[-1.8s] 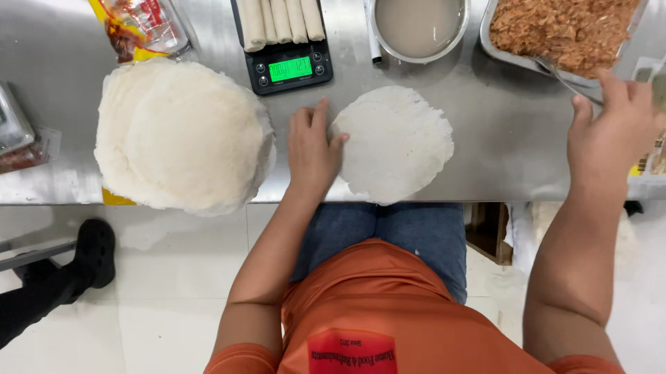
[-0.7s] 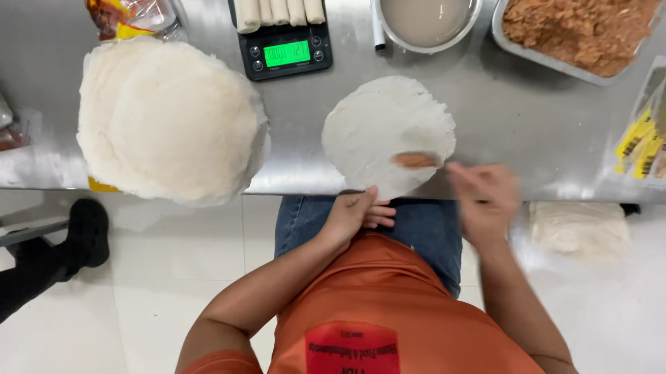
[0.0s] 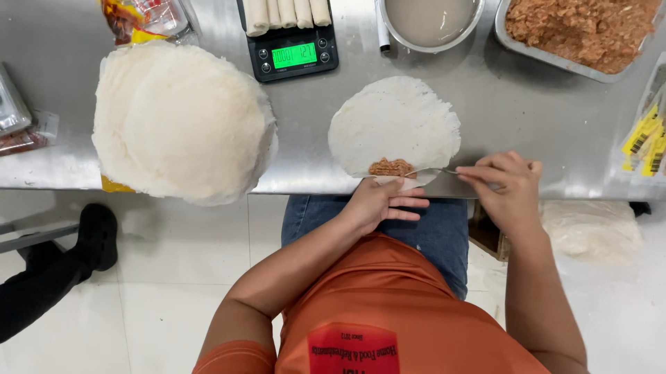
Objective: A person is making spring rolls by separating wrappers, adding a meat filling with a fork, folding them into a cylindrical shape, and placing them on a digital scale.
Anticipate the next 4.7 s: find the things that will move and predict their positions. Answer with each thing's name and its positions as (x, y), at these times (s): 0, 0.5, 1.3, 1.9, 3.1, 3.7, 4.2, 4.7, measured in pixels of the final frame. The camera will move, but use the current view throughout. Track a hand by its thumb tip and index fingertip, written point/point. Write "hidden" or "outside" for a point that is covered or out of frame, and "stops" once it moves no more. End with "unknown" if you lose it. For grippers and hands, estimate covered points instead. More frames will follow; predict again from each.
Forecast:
metal fork: (442, 170) (560, 65) (575, 84) stops
spring roll wrapper: (394, 133) (394, 124) (395, 119) (416, 119) (391, 134) stops
left hand: (404, 183)/(417, 185) (404, 159)/(405, 149) (352, 162)/(353, 152) (392, 164)/(411, 160) (379, 159)/(388, 147) (387, 154)/(394, 149) (389, 153)/(398, 143) (393, 151)/(397, 144)
right hand: (462, 178)/(459, 176) (552, 105)/(524, 82) (397, 156)/(382, 148) (437, 164)/(438, 158) (403, 158)/(399, 151) (440, 87)/(422, 49) (422, 127)/(386, 121) (455, 139)/(411, 120)

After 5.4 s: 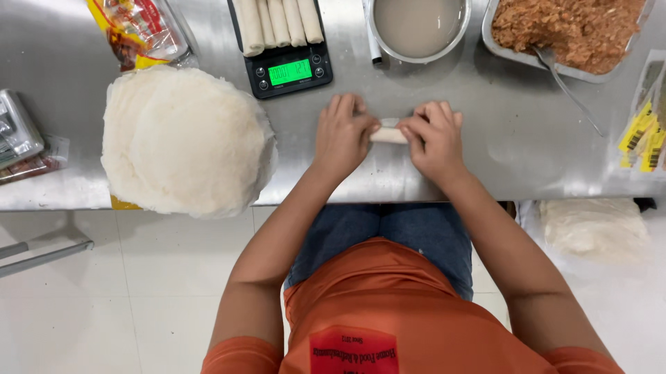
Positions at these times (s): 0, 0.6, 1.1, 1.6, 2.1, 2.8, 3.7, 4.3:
metal fork: (564, 88) (564, 88) (564, 88) (564, 88) (564, 88) (560, 80) (587, 53) (432, 174)
spring roll wrapper: (389, 133) (394, 122) (378, 147) (268, 19) (269, 29) stops
spring roll wrapper: hidden hidden hidden hidden (196, 141) (400, 143) stops
left hand: (376, 135)/(376, 136) (380, 126)/(386, 122) (361, 148)/(362, 142) (294, 38)/(269, 27) (267, 152)/(262, 151) (345, 150)/(331, 123) (387, 190)/(383, 197) (387, 199)/(389, 198)
right hand: (401, 134)/(401, 136) (407, 118)/(402, 118) (397, 166)/(397, 145) (403, 158)/(402, 143) (399, 164)/(393, 155) (545, 95)/(571, 72) (627, 56)/(593, 59) (452, 178)/(449, 177)

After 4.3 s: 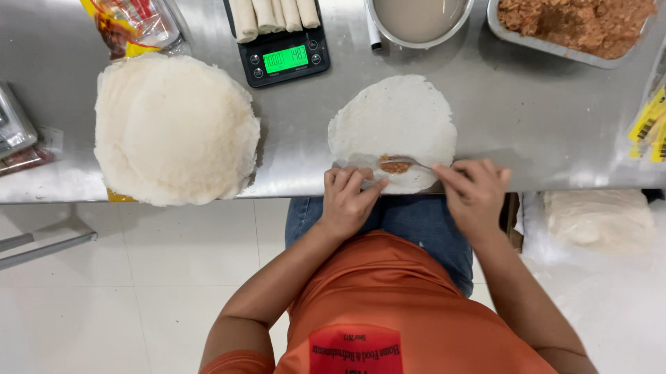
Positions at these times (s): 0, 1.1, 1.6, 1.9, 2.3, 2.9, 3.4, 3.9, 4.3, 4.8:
metal fork: (429, 167) (566, 63) (585, 80) stops
spring roll wrapper: (393, 133) (392, 125) (385, 126) (391, 120) (404, 119) (396, 117) (392, 109) (391, 134) stops
left hand: (383, 192)/(385, 191) (405, 151)/(395, 139) (382, 166)/(383, 159) (365, 153)/(363, 137) (382, 161)/(397, 149) (376, 162)/(386, 157) (383, 138)/(389, 139) (377, 157)/(381, 147) (385, 161)/(393, 144) (386, 161)/(395, 152)
right hand: (450, 171)/(447, 170) (594, 81)/(581, 64) (408, 167)/(403, 161) (394, 158)/(379, 152) (406, 160)/(394, 163) (400, 161)/(393, 151) (403, 135)/(403, 131) (402, 157)/(404, 155) (446, 85)/(424, 47) (426, 137)/(395, 129)

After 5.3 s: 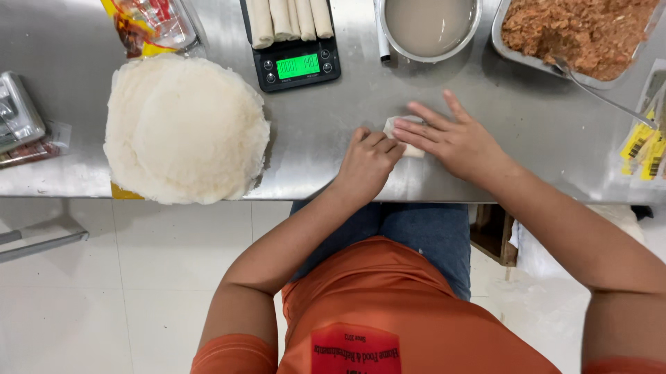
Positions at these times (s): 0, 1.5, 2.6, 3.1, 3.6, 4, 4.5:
spring roll wrapper: (406, 139) (411, 117) (296, 18) stops
thin stack of wrappers: (198, 129) (198, 129) (198, 129) (395, 155) (408, 151) (420, 148) (423, 152)
left hand: (400, 153)/(401, 153) (397, 125)/(403, 121) (301, 100)/(263, 67) (386, 214)/(379, 196) (363, 185)/(363, 182) (380, 187)/(380, 184) (371, 180)/(370, 164)
right hand: (440, 139)/(400, 129) (425, 129)/(420, 121) (431, 152)/(427, 140) (460, 151)/(413, 130) (436, 171)/(441, 159) (392, 177)/(393, 178) (402, 178)/(399, 182)

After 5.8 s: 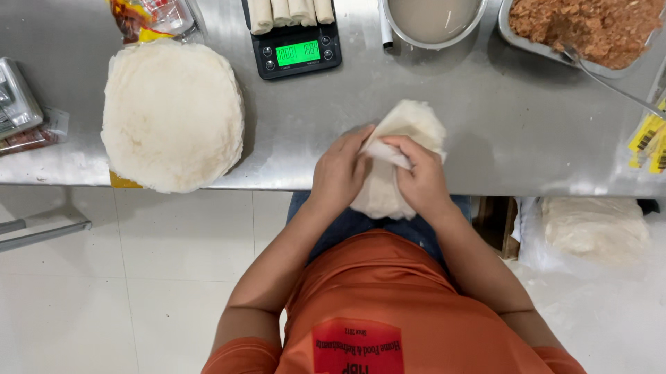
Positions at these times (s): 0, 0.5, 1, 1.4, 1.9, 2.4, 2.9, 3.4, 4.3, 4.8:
metal fork: (609, 85) (609, 85) (609, 85) (609, 85) (605, 84) (607, 62) (540, 132) (443, 174) (592, 77) (592, 77)
spring roll wrapper: (395, 152) (562, 141) (412, 132) (406, 132) (389, 150) (392, 146) (391, 144) (393, 142) (389, 126) (401, 125)
thin stack of wrappers: (398, 166) (213, 127) (213, 135) stops
left hand: (369, 157)/(371, 135) (148, 138)/(143, 126) (368, 146)/(362, 118) (407, 141)/(399, 118) (441, 151)/(450, 120) (399, 212)/(397, 227) (395, 194)/(405, 198) (396, 190)/(396, 193) (373, 168)/(381, 154) (370, 163)/(377, 151)
right hand: (403, 158)/(390, 142) (574, 138)/(570, 111) (438, 156)/(435, 137) (445, 164)/(433, 154) (602, 88)/(616, 74) (635, 73)/(604, 66) (541, 138)/(543, 139) (461, 180)/(456, 178) (418, 167)/(415, 160) (401, 161)/(383, 157)

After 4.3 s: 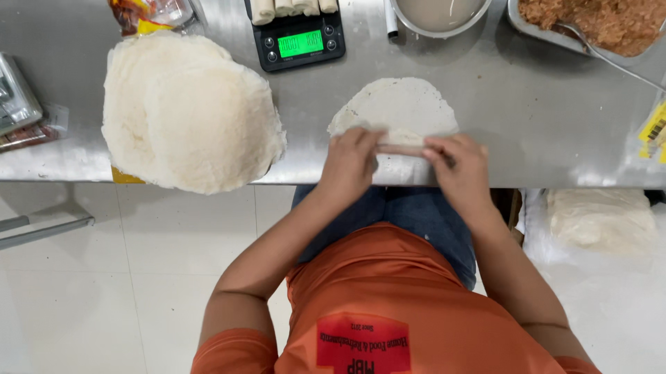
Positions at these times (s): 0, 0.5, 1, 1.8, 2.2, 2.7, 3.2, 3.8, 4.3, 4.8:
spring roll wrapper: (395, 117) (408, 117) (414, 115) (410, 110) (405, 117) (401, 131) (403, 129) (403, 131) (403, 130) (402, 123)
left hand: (378, 160)/(386, 146) (376, 155)/(383, 143) (398, 156)/(419, 158) (400, 130)/(399, 131) (387, 144)/(397, 138) (397, 166)/(410, 143) (388, 159)/(402, 141) (395, 149)/(406, 142) (389, 152)/(396, 142) (388, 133)/(399, 129)
right hand: (425, 159)/(422, 152) (408, 153)/(389, 149) (429, 162)/(429, 151) (420, 131)/(414, 131) (422, 146)/(410, 135) (450, 95)/(441, 90) (502, 85)/(452, 65) (443, 127)/(404, 118) (419, 156)/(413, 150) (413, 135)/(408, 127)

